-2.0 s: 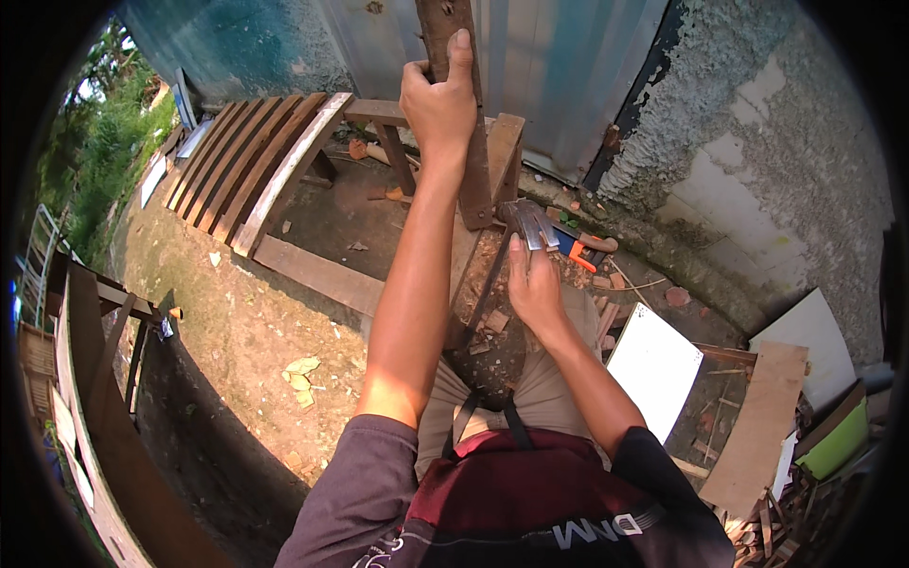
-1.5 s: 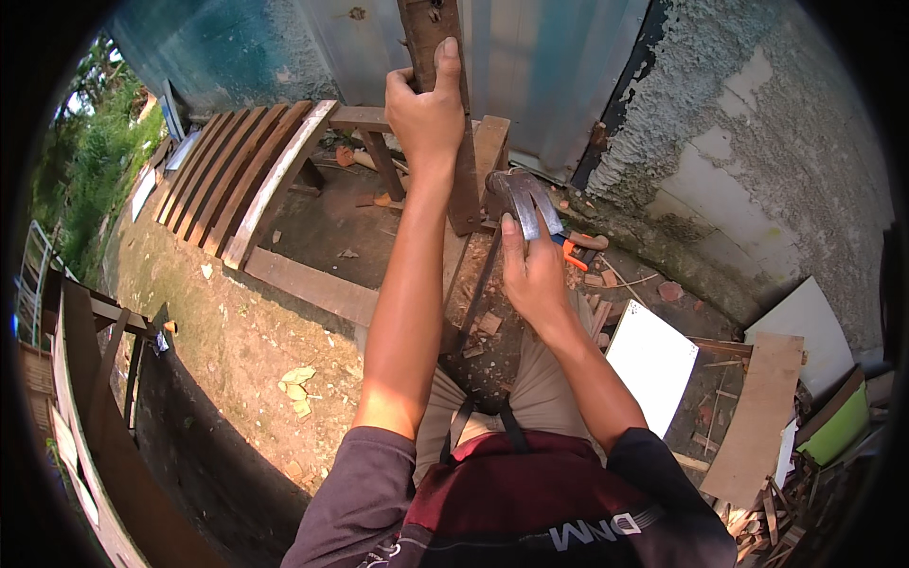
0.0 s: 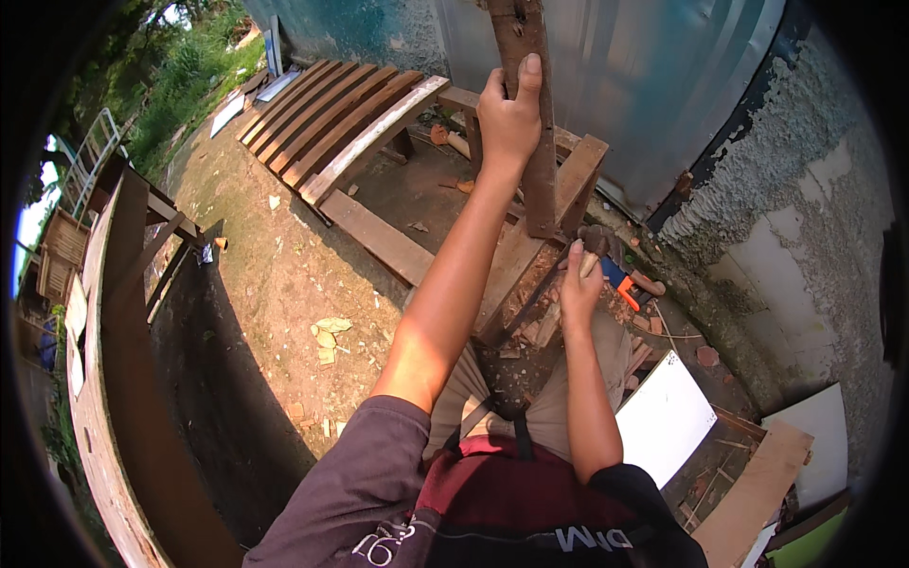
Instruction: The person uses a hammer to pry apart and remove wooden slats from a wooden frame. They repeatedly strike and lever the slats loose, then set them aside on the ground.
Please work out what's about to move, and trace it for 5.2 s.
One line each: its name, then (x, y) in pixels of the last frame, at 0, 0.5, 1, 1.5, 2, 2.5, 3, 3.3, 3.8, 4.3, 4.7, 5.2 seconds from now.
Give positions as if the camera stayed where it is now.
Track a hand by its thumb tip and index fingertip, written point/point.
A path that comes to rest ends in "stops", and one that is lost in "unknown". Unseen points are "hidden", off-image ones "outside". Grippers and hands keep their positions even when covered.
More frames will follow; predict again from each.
long wooden plank with white paint streak: (527, 82) (485, 44) (118, 42) hidden hidden (43, 247) (305, 219) (418, 218) (467, 215) (486, 189) (487, 210) (455, 164)
claw hammer with wooden handle: (587, 264) (580, 264) outside hidden outside (462, 67) (691, 141) (655, 151) (647, 148) (699, 194) (707, 246) (708, 211)
left hand: (536, 62)/(525, 82) (477, 14)/(481, 25) unknown
right hand: (576, 244)/(569, 257) (558, 248)/(560, 267) outside/(518, 11) unknown

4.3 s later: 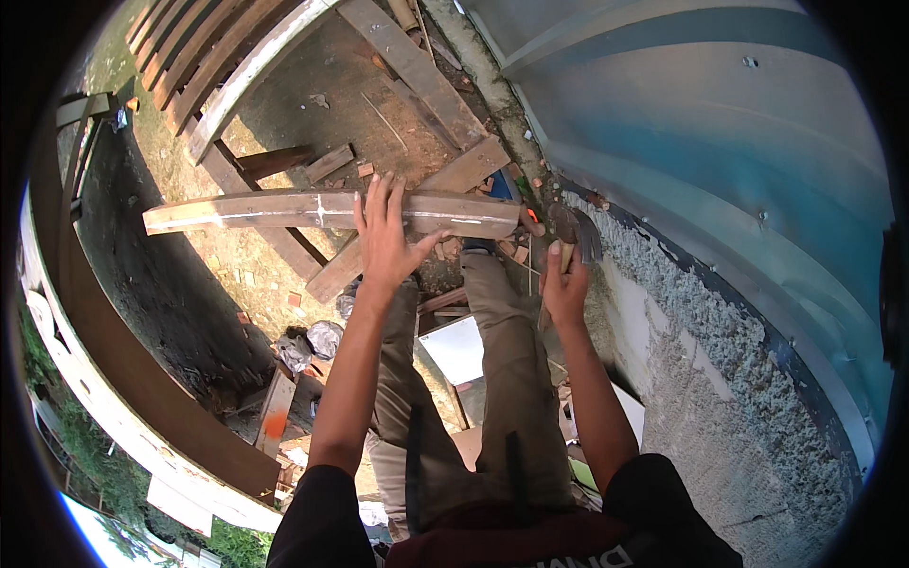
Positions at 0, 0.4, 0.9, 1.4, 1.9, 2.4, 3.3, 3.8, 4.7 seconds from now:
long wooden plank with white paint streak: (330, 210) (336, 208) (301, 186) (290, 187) (295, 194) (303, 211) (306, 216) (304, 209) (329, 191)
claw hammer with wooden handle: (564, 258) (535, 298) (553, 284) (527, 277) (539, 267) (529, 265) (528, 245) (511, 211) (533, 184)
left hand: (436, 227)/(393, 179) (451, 239)/(423, 185) (408, 199)/(375, 150) (413, 179)/(366, 125) (372, 168)/(346, 141) (388, 202)/(377, 151) (406, 212)/(394, 164) (420, 204)/(386, 158) (442, 151)/(399, 123)
right hand: (551, 246)/(549, 247) (528, 289)/(526, 299) (545, 272)/(537, 288) (514, 270)/(514, 286) (526, 263)/(525, 276) (512, 261)/(515, 256) (516, 240)/(514, 242) (497, 207)/(497, 201) (524, 176)/(518, 189)

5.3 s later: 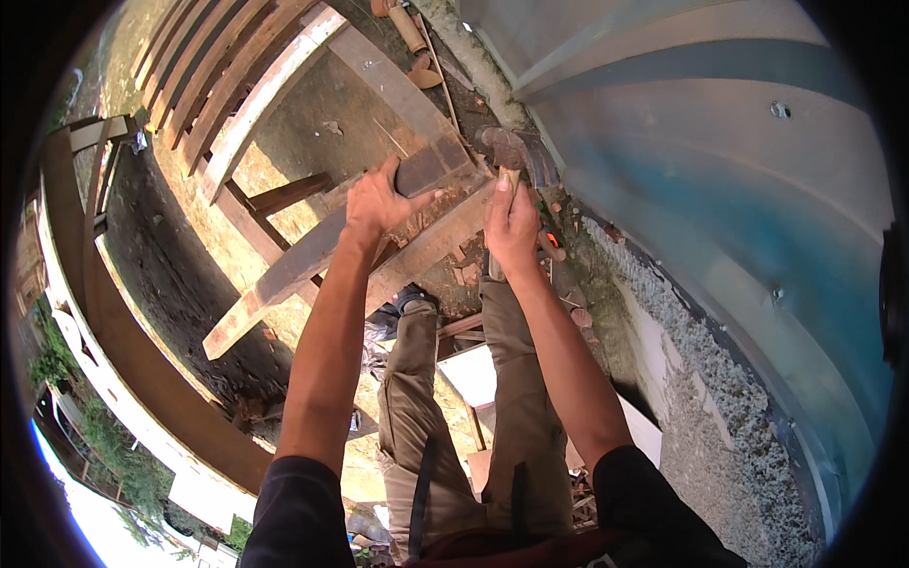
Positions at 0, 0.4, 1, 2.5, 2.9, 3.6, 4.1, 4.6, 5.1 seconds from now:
long wooden plank with white paint streak: (327, 239) (327, 235) (328, 236) (304, 225) (306, 231) (298, 237) (293, 232) (304, 225) (303, 225)
claw hammer with wooden handle: (508, 182) (505, 163) (519, 151) (521, 175) (490, 161) (518, 191) (526, 236) (486, 250) (502, 219)
left hand: (439, 195)/(396, 173) (438, 196)/(397, 173) (434, 197)/(394, 174) (407, 168)/(379, 162) (417, 173)/(370, 168) (415, 179)/(378, 152) (411, 187)/(387, 178) (417, 176)/(380, 179) (419, 175)/(379, 182)
right hand: (502, 180)/(495, 187) (501, 162)/(503, 171) (503, 150)/(501, 163) (518, 175)/(506, 189) (483, 164)/(492, 168) (507, 191)/(501, 209) (513, 241)/(509, 250) (479, 263)/(494, 238) (497, 233)/(512, 211)

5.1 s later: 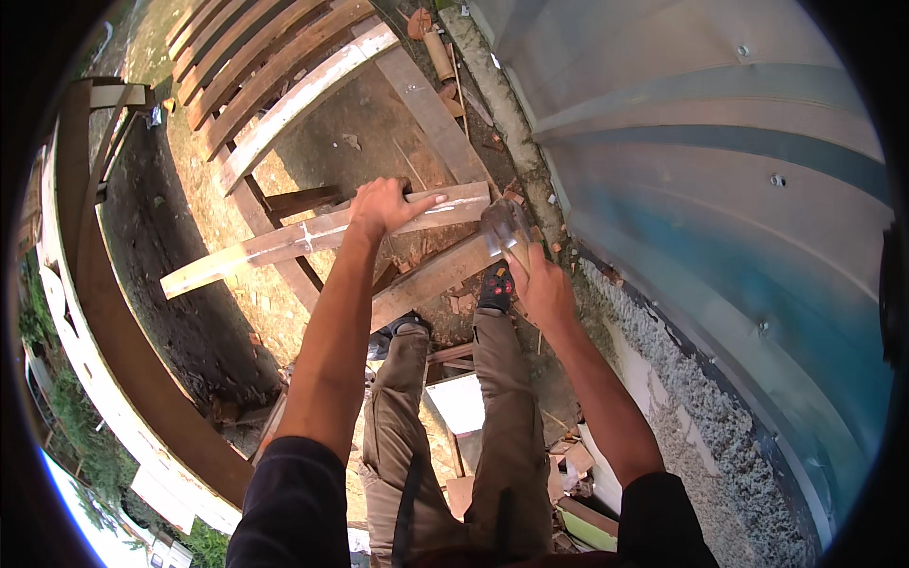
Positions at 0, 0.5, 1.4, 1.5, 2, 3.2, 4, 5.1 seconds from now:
long wooden plank with white paint streak: (321, 233) (322, 231) (321, 256) (321, 257) (310, 256) (312, 247) (313, 247) (306, 242)
claw hammer with wooden handle: (516, 253) (540, 271) (550, 283) (549, 284) (539, 274) (497, 194) (494, 190) (538, 243)
left hand: (442, 202)/(399, 203) (442, 214)/(407, 199) (427, 234)/(391, 210) (426, 236)/(391, 212) (410, 241)/(379, 214) (409, 216)/(375, 194) stops
right hand: (510, 266)/(525, 247) (522, 276)/(526, 278) (533, 297)/(537, 291) (532, 296)/(537, 292) (523, 282)/(523, 285) (482, 205)/(491, 208) (482, 208)/(492, 212) (517, 254)/(519, 270)

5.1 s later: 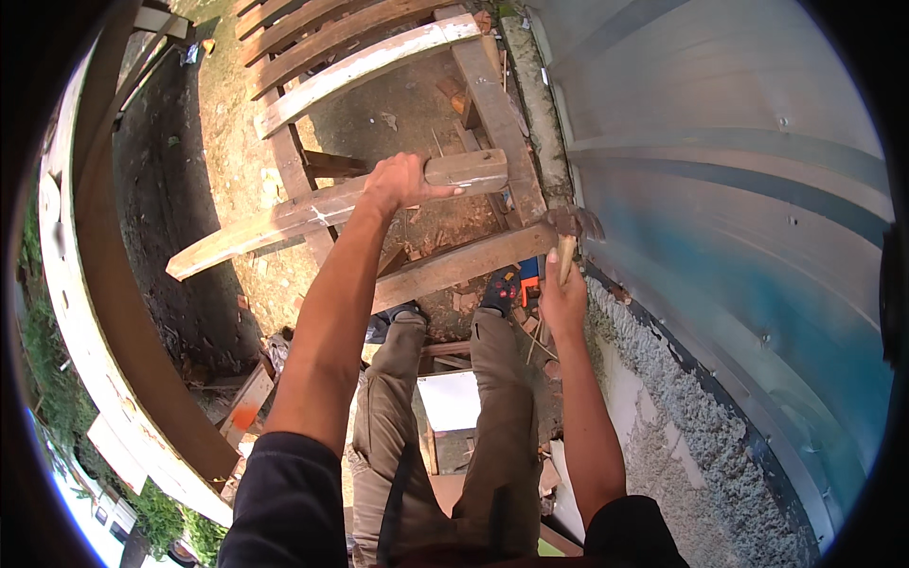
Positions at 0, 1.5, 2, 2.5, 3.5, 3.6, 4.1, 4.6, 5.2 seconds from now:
long wooden plank with white paint streak: (330, 206) (226, 333) (253, 276) stops
claw hammer with wooden handle: (565, 251) (209, 340) (130, 344) (125, 339) hidden hidden hidden hidden hidden
blue-gray plastic bag: hidden (332, 393) (332, 393) (332, 393) (344, 380) (344, 381) (350, 458) (363, 412) (378, 383)
black plastic bag of nails: (376, 328) (376, 328) (376, 328) (376, 328) (377, 333) (376, 339) (340, 387) (372, 317) (381, 321)
left hand: (458, 197)/(421, 172) (171, 387)/(185, 382) (255, 402)/(264, 396) (384, 427)/(397, 423) (370, 362)/(359, 377) (365, 371)/(366, 376) (375, 421)/(380, 424) (391, 381)/(391, 389) (378, 341)/(381, 343)
right hand: (550, 256)/(545, 272) (195, 393)/(199, 378) (132, 386)/(126, 373) (336, 368)/(327, 351) (365, 328)/(369, 330) (361, 330)/(365, 333) (347, 375)/(343, 392) (392, 304)/(387, 304) (368, 316)/(361, 309)

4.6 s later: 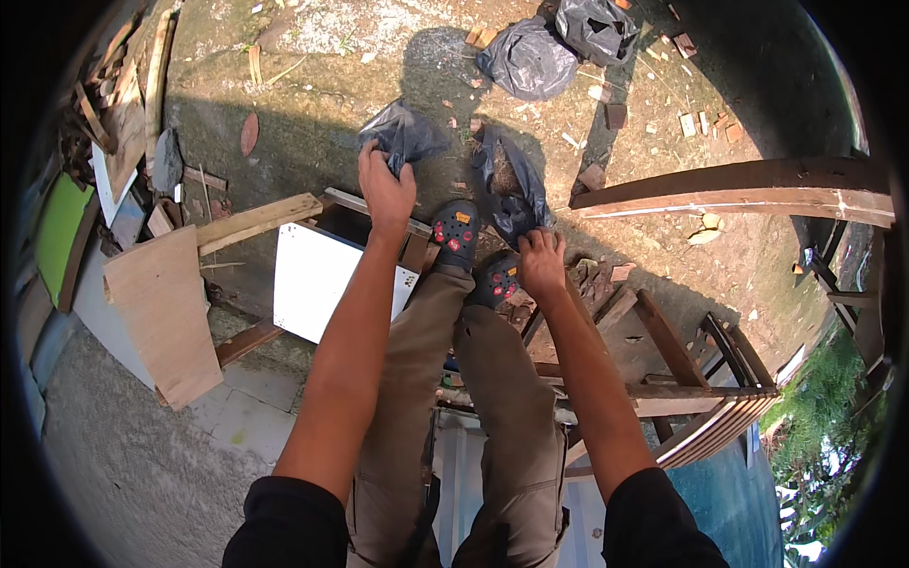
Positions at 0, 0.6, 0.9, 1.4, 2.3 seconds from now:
blue-gray plastic bag: (401, 135) (419, 150) (445, 155) (442, 194) (400, 168)
black plastic bag of nails: (511, 185) (496, 186) (505, 204) (497, 193) (514, 195)
left hand: (406, 167)/(388, 153) (472, 164)/(460, 153) (462, 182)/(456, 168) (452, 225)/(447, 211) (486, 229)/(493, 180)
right hand: (521, 255)/(522, 241) (519, 182)/(531, 174) (540, 196)/(542, 187) (492, 227)/(487, 211) (506, 245)/(510, 202)

